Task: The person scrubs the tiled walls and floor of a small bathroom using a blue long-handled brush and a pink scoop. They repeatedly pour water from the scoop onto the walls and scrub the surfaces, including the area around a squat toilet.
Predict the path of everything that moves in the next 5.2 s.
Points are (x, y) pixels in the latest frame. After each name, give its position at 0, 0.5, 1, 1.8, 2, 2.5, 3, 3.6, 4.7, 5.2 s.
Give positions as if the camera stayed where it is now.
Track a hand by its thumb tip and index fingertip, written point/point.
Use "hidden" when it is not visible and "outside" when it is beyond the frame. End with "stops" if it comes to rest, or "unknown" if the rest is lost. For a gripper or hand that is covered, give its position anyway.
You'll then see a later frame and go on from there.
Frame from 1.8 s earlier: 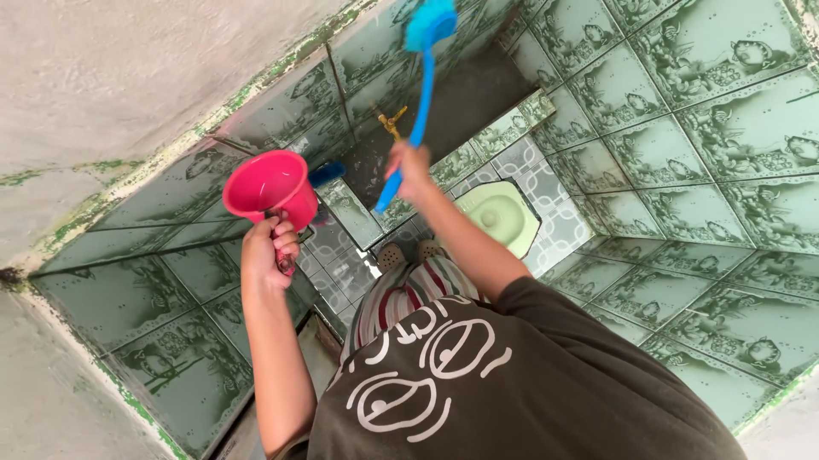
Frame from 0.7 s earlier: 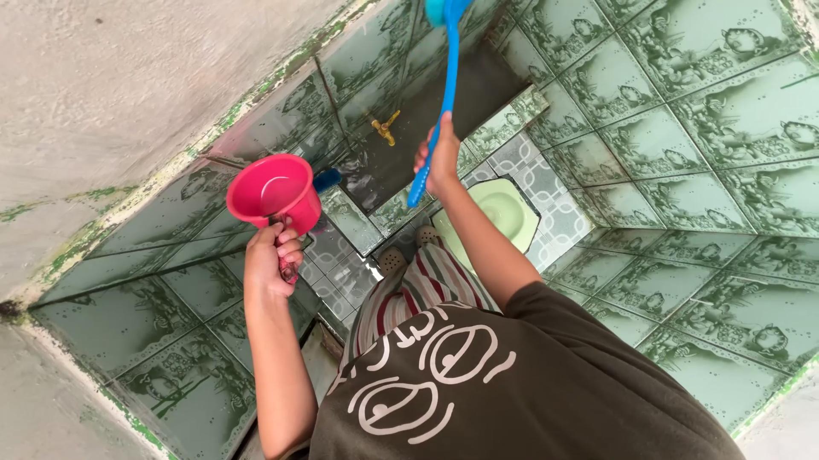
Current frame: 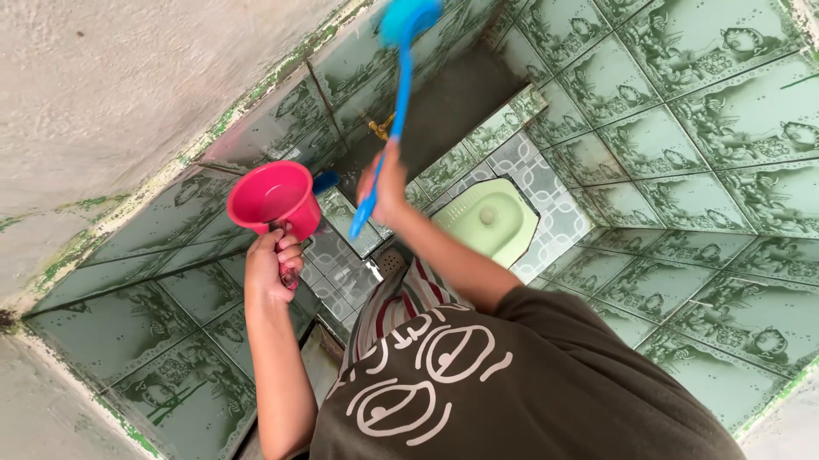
blue long-handled brush: (402, 100) (450, 91) (444, 103) (415, 104) (411, 109) (427, 102) (430, 97) (441, 99) (430, 102) (423, 107)
left hand: (283, 229)/(289, 226) (280, 238)/(287, 234) (277, 243)/(283, 239) (279, 246)/(283, 242) (280, 244)/(285, 240) (289, 235)/(293, 231) (288, 233)/(294, 229) (289, 239)/(294, 234) (290, 240)/(293, 236) (283, 242)/(289, 238)
right hand: (395, 140)/(377, 169) (445, 118)/(430, 130) (440, 148)/(437, 154) (417, 138)/(410, 147) (415, 146)/(411, 157) (428, 142)/(426, 153) (427, 131)/(425, 141) (437, 142)/(434, 153) (430, 149)/(428, 160) (425, 126)/(420, 135)

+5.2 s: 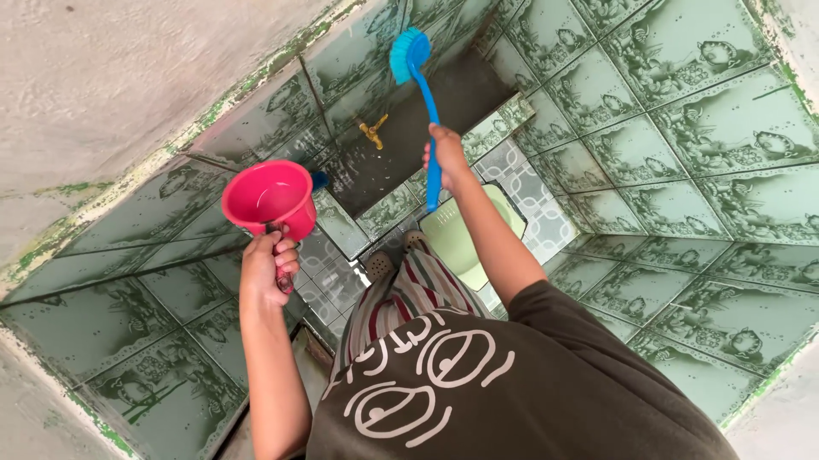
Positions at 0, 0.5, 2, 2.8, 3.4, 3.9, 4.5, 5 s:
pink water scoop: (270, 202) (259, 204) (273, 195) (264, 196) (273, 190) (326, 171) (378, 144) (367, 142)
blue long-handled brush: (430, 105) (446, 71) (430, 86) (455, 79) (473, 86) (459, 16) outside outside
left hand: (280, 233)/(286, 229) (271, 234)/(277, 231) (284, 226)/(288, 221) (276, 226)/(281, 223) (284, 223)/(289, 219) (336, 201)/(340, 200) (390, 176)/(388, 178) (386, 178)/(380, 176)
right hand: (431, 124)/(425, 133) (450, 84)/(455, 82) (431, 93)/(438, 107) (461, 68)/(460, 67) (472, 80)/(489, 77) outside outside outside

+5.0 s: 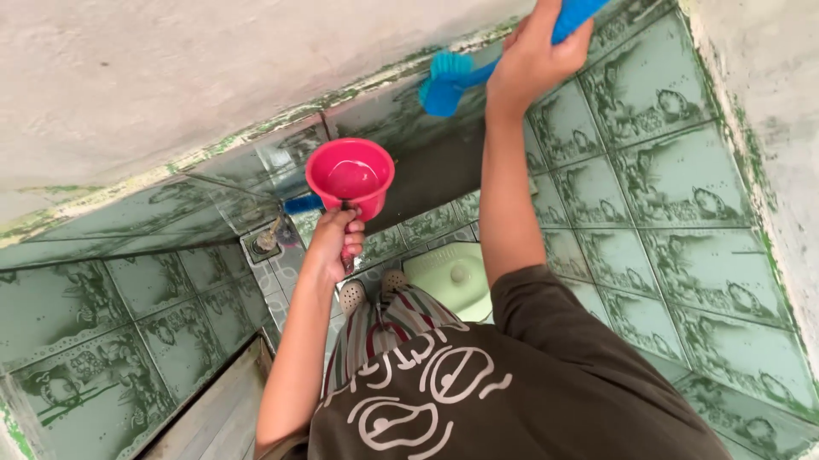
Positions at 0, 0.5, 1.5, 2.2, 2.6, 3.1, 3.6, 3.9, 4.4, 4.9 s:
pink water scoop: (349, 179) (347, 180) (334, 188) (330, 190) (325, 190) (300, 199) (306, 203) (304, 209) stops
blue long-handled brush: (486, 72) (476, 89) (471, 85) (468, 80) (462, 77) (469, 69) (410, 95) (411, 103) (397, 98) (410, 91)
left hand: (357, 216)/(352, 212) (355, 215)/(350, 214) (343, 223)/(339, 221) (341, 225)/(340, 223) (337, 224)/(331, 223) (316, 232)/(315, 230) (320, 238)/(317, 233) (319, 244)/(315, 242) stops
right hand: (558, 4)/outside (517, 26)/(505, 49) (501, 20)/(492, 38) (501, 9)/(493, 28) outside/(502, 11) outside/(533, 8) (443, 29)/(442, 54) (429, 49)/(431, 71) (417, 36)/(417, 59) (443, 27)/(437, 48)

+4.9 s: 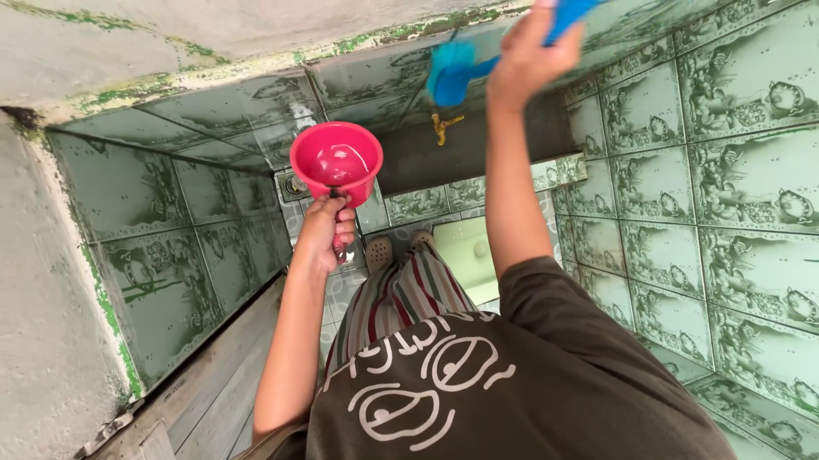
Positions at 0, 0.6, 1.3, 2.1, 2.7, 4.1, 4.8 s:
blue long-handled brush: (489, 66) (481, 81) (481, 75) (518, 66) (518, 67) (480, 74) (524, 69)
right hand: (547, 3)/(532, 26) (535, 17)/(518, 37) (543, 2)/(525, 28) outside/(586, 20) outside/(596, 5) (557, 5)/(534, 24) (625, 7)/(588, 23)

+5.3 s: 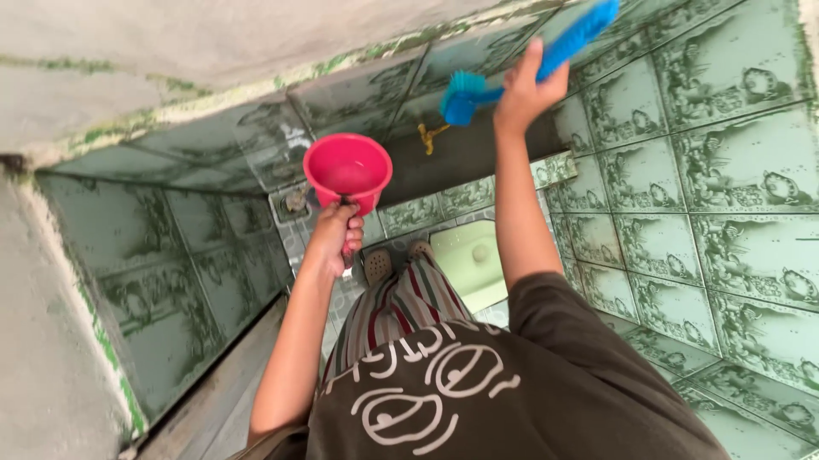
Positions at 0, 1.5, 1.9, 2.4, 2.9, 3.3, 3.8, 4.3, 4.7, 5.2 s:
pink water scoop: (347, 174) (419, 171) (392, 188) (363, 196) (333, 188) (375, 187) (416, 188) (424, 210) (416, 211) (407, 214)
blue long-handled brush: (502, 89) (526, 232) (497, 226) (469, 191) (473, 225) (468, 228) (505, 218) (490, 205) (465, 205) (457, 215)
left hand: (357, 209)/(347, 208) (428, 190)/(424, 189) (395, 207)/(399, 214) (369, 211)/(368, 216) (344, 220)/(339, 211) (374, 196)/(369, 199) (399, 201)/(394, 207) (409, 218)/(398, 228) (408, 222)/(398, 231) (395, 227)/(390, 238)
right hand: (537, 45)/(533, 69) (531, 212)/(528, 221) (497, 225)/(503, 234) (470, 235)/(476, 209) (458, 263)/(464, 254) (454, 278)/(472, 257) (486, 245)/(503, 236) (476, 232)/(489, 223) (455, 244)/(464, 227) (448, 256)/(459, 241)

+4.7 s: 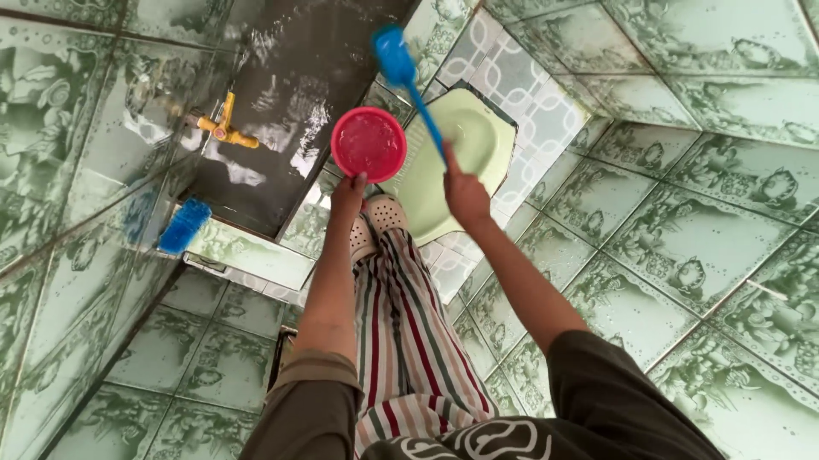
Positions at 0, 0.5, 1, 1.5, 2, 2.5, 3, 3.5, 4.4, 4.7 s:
pink water scoop: (369, 146) (363, 153) (365, 151) (366, 142) (375, 128) (374, 131) (374, 130) (377, 132) stops
blue long-handled brush: (421, 107) (420, 131) (441, 124) (508, 53) (525, 64) (522, 61) (510, 53) (518, 83) (508, 71) (502, 68)
left hand: (368, 171)/(366, 186) (360, 181)/(365, 198) (357, 179)/(363, 187) (356, 173)/(362, 184) (361, 156)/(369, 170) (361, 162)/(367, 171) (360, 157)/(366, 172) (363, 162)/(370, 174) stops
right hand: (442, 175)/(440, 141) (443, 199)/(445, 166) (445, 192)/(462, 163) (503, 88)/(518, 68) (526, 99)/(540, 75) (523, 95)/(536, 81) (509, 79)/(527, 62) (540, 123)/(542, 104) (511, 108)/(527, 111) (503, 94)/(518, 99)

